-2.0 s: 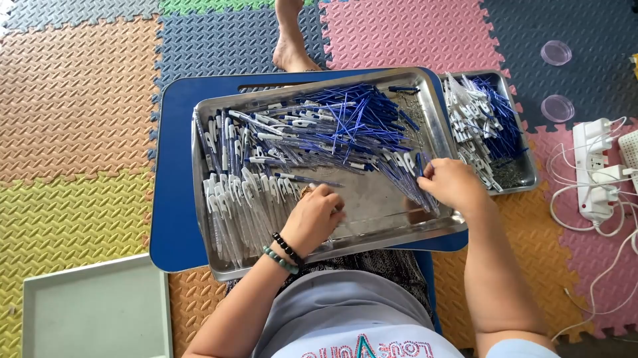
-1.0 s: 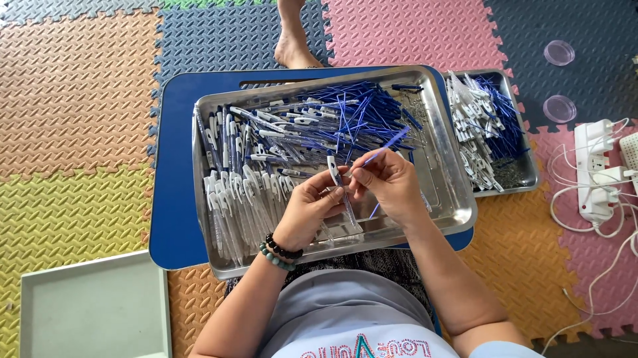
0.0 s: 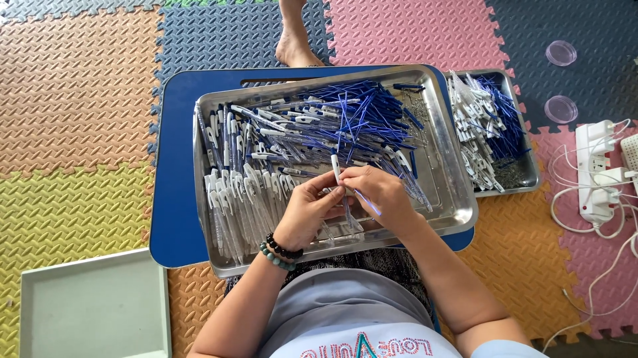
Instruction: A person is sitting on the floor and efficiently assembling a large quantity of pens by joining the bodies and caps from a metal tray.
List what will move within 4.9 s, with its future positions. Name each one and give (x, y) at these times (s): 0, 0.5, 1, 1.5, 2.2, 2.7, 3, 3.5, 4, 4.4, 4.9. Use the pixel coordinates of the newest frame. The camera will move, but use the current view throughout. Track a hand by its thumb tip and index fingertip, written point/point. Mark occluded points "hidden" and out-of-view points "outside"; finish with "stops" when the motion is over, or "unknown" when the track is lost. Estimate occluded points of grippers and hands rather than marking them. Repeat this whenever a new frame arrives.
clear pen with white clip: (342, 191) (347, 203) (338, 200) (335, 226) (331, 195) (336, 200) (321, 200) (318, 206) hidden hidden hidden
clear pen with white clip: hidden hidden hidden hidden hidden hidden hidden (404, 184) (392, 186) (340, 193) (340, 193)
blue ink refill: (367, 202) (382, 140) (375, 128) (389, 138) (358, 162) (380, 163) (393, 163) (412, 164) (411, 170) (388, 187) (383, 162)
blue ink refill: hidden hidden hidden (369, 139) (382, 211) (354, 193) stops
left hand: (346, 188)/(344, 169) (352, 203)/(356, 179) (337, 190)/(333, 162) (341, 216)/(351, 214) (321, 168)/(323, 170) (351, 205)/(341, 195) (329, 205)/(322, 193) (341, 211)/(334, 196) (358, 199)/(356, 185) (339, 183)/(338, 164) (342, 187)/(342, 165)
right hand: (342, 184)/(340, 186) (352, 152)/(351, 160) (356, 138)/(350, 144) (370, 139)/(361, 149) (335, 185)/(337, 185) (343, 127)/(354, 127) (398, 110)/(408, 107) (405, 195)/(415, 195) (390, 194)/(398, 203) (363, 199)/(358, 191) (346, 180)/(351, 173)

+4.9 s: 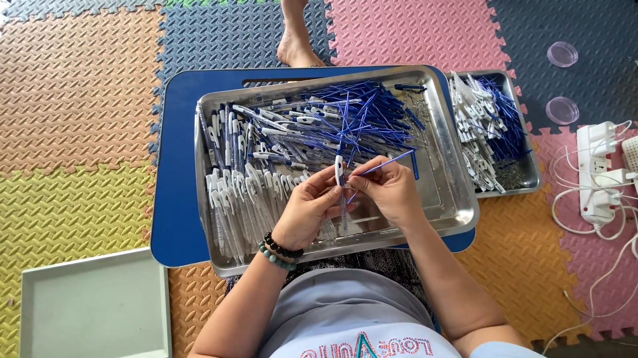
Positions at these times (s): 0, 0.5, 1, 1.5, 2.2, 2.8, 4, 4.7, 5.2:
clear pen with white clip: (342, 193) (342, 193) (337, 191) (341, 206) (338, 208) (337, 219) (315, 184) (329, 203) hidden
blue ink refill: (385, 163) (382, 175) (385, 165) (400, 134) (405, 125) (387, 135) (406, 161) hidden hidden
left hand: (344, 187)/(344, 165) (345, 187)/(340, 162) (341, 187)/(338, 162) (347, 205)/(350, 178) (343, 203)/(345, 169) (340, 211)/(334, 160) (323, 167)/(308, 163) (344, 194)/(323, 155) (342, 200)/(333, 174)
right hand: (348, 180)/(353, 174) (346, 175)/(355, 174) (354, 162)/(352, 154) (367, 125)/(364, 131) (373, 113)/(365, 119) (352, 133)/(351, 144) (379, 178)/(377, 177) (364, 195)/(361, 183) (380, 162)/(388, 155)

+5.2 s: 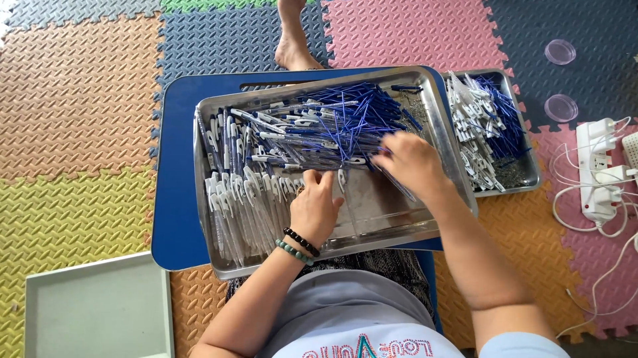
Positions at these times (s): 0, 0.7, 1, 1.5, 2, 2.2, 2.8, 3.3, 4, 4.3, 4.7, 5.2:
clear pen with white clip: (391, 177) (362, 201) (346, 203) (341, 199) (340, 198) (340, 198) (337, 199) (339, 200) (338, 201) (339, 213) (336, 215) (338, 248)
blue ink refill: hidden (396, 193) (382, 193) (380, 169) (377, 187) (375, 192) (368, 213) (380, 193) (393, 157) (382, 146) (392, 120) (379, 143)
left hand: (341, 202)/(331, 175) (360, 195)/(358, 175) (347, 193)/(344, 165) (339, 195)/(335, 164) (343, 195)/(334, 159) (342, 195)/(334, 160) (341, 194)/(334, 162) (343, 197)/(336, 162) (342, 195)/(340, 168) (343, 205)/(347, 179) (337, 201)/(334, 168) (349, 228)/(358, 209)
right hand: (377, 163)/(385, 156) (357, 215)/(362, 213) (351, 219)/(352, 212) (342, 181)/(349, 176) (338, 185)/(346, 185) (339, 185)/(345, 186) (341, 194)/(339, 196) (342, 186)/(350, 188) (355, 168)/(350, 159) (345, 159)/(345, 167) (360, 124)/(361, 121) (350, 154)/(350, 169)

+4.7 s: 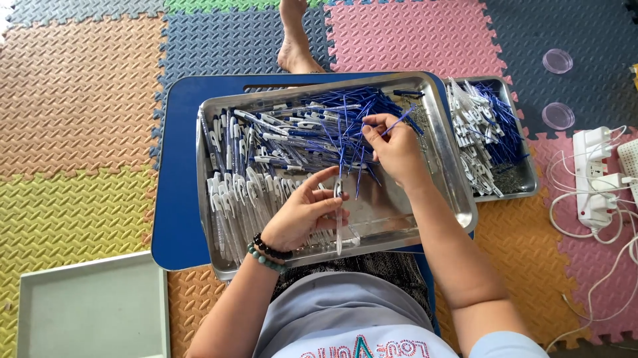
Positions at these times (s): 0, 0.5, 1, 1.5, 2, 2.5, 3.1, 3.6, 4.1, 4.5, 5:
clear pen with white clip: (339, 216) (341, 249) (338, 209) (340, 206) (334, 213) hidden hidden hidden hidden hidden hidden
clear pen with white clip: (413, 180) (413, 180) (413, 180) (413, 180) (413, 180) (413, 180) (413, 180) (417, 184) (402, 176) (423, 172) (371, 203)
blue ink refill: (396, 123) (382, 145) (374, 164) (458, 109) (473, 111) (387, 165) (427, 141) (431, 168) (416, 154) (459, 154) (409, 188)
blue ink refill: hidden (357, 178) (363, 205) (390, 191) (390, 191) (390, 191) (390, 191) (390, 191) (390, 191) hidden hidden
left hand: (340, 202)/(337, 169) (352, 229)/(361, 210) (341, 171)/(346, 176) (335, 192)/(340, 179) (340, 202)/(336, 193) (345, 165)/(344, 161) (331, 167)/(337, 162) (353, 180)/(372, 184) (372, 187)/(368, 189) (348, 245)/(337, 239) (362, 189)/(366, 171)
right hand: (364, 127)/(365, 123) (354, 155)/(353, 170) (348, 182)/(350, 196) (426, 98)/(425, 106) (425, 94)/(426, 102) (346, 184)/(347, 179) (416, 172)/(422, 173) (413, 191)/(420, 195) (396, 182)/(402, 188) (421, 170)/(418, 182) (370, 212)/(371, 211)

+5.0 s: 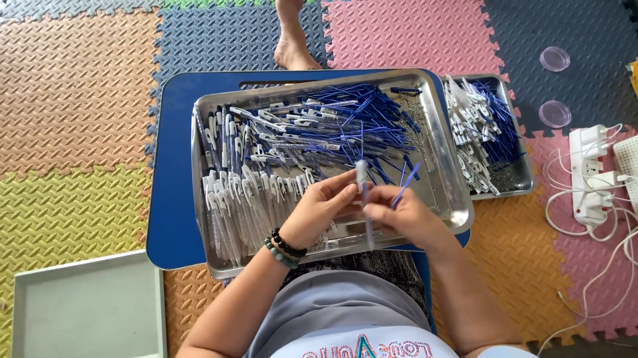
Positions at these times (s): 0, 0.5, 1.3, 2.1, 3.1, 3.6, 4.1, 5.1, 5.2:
clear pen with white clip: (365, 203) (335, 199) (339, 196) (339, 196) (344, 214) (340, 231) (328, 188) (339, 205) (339, 205)
blue ink refill: (405, 186) (358, 208) (379, 176) (377, 198) (399, 143) (394, 158) (385, 149) (383, 132) (381, 124)
blue ink refill: hidden hidden hidden hidden hidden (361, 156) (366, 175) hidden hidden
left hand: (358, 188)/(362, 169) (349, 201)/(338, 165) (346, 198)/(333, 162) (349, 196)/(334, 161) (347, 204)/(335, 163) (347, 217)/(338, 169) (333, 178)/(334, 161) (326, 185)/(334, 174) (330, 185)/(338, 172)
right hand: (366, 210)/(367, 210) (355, 184)/(354, 176) (344, 182)/(353, 178) (339, 187)/(345, 187) (368, 138)/(369, 139) (364, 153)/(356, 161) (353, 153)/(351, 161) (359, 144)/(362, 147) (354, 136)/(359, 138)

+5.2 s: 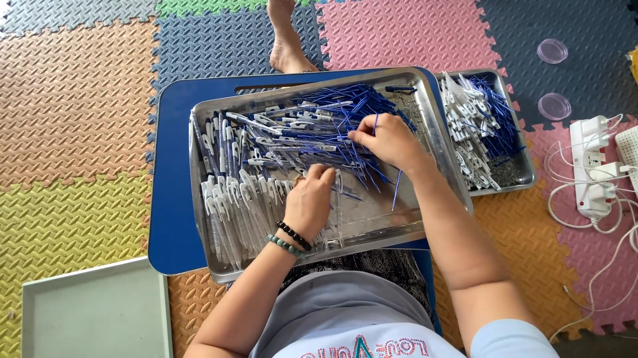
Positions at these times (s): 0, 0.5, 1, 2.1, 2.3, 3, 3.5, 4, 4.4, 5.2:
clear pen with white clip: hidden hidden (353, 184) (329, 195) (330, 193) (337, 194) (336, 195) (338, 206) (338, 221) (335, 228)
blue ink refill: (377, 123) hidden hidden (398, 182) (394, 139) (375, 170) (370, 187) (378, 147) (395, 130) (378, 155)
left hand: (328, 186)/(335, 173) (322, 196)/(321, 186) (320, 197)/(314, 184) (330, 187)/(328, 169) (331, 187)/(333, 169) (335, 188)/(339, 169) (336, 189)/(340, 170) (345, 202)/(348, 179) (345, 213)/(348, 189) (344, 217)/(329, 173)
right hand: (350, 137)/(355, 139) (341, 191)/(342, 188) (373, 198)/(378, 196) (405, 144)/(402, 134) (366, 155)/(369, 149) (339, 174)/(349, 174) (335, 178)/(338, 182) (344, 158)/(347, 167) (361, 133)/(354, 137) (351, 158)/(346, 165)

